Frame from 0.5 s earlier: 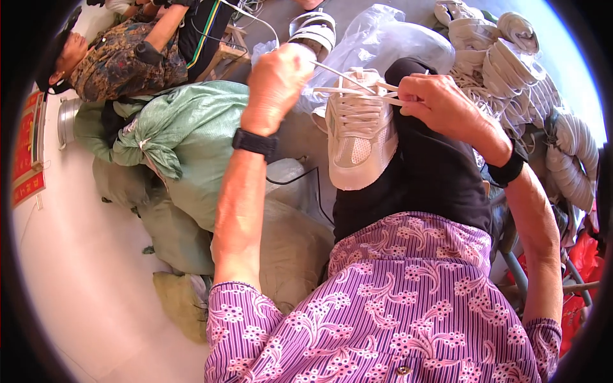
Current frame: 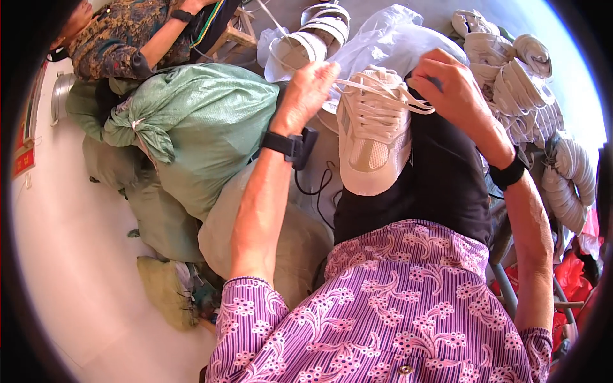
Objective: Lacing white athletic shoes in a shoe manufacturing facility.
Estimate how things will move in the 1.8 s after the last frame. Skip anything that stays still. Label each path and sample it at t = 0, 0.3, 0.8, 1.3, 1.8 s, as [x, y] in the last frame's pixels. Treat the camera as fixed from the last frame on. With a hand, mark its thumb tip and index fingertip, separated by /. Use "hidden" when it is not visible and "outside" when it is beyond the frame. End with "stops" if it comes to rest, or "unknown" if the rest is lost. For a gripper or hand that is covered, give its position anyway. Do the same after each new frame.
left hand: [336, 66]/[329, 71] [348, 93]/[348, 94] [368, 74]/[365, 68] [365, 76]/[360, 73] [343, 77]/[335, 87]
right hand: [417, 81]/[416, 76] [383, 84]/[377, 84] [385, 85]/[380, 80] [373, 80]/[374, 76] [467, 62]/[465, 58]

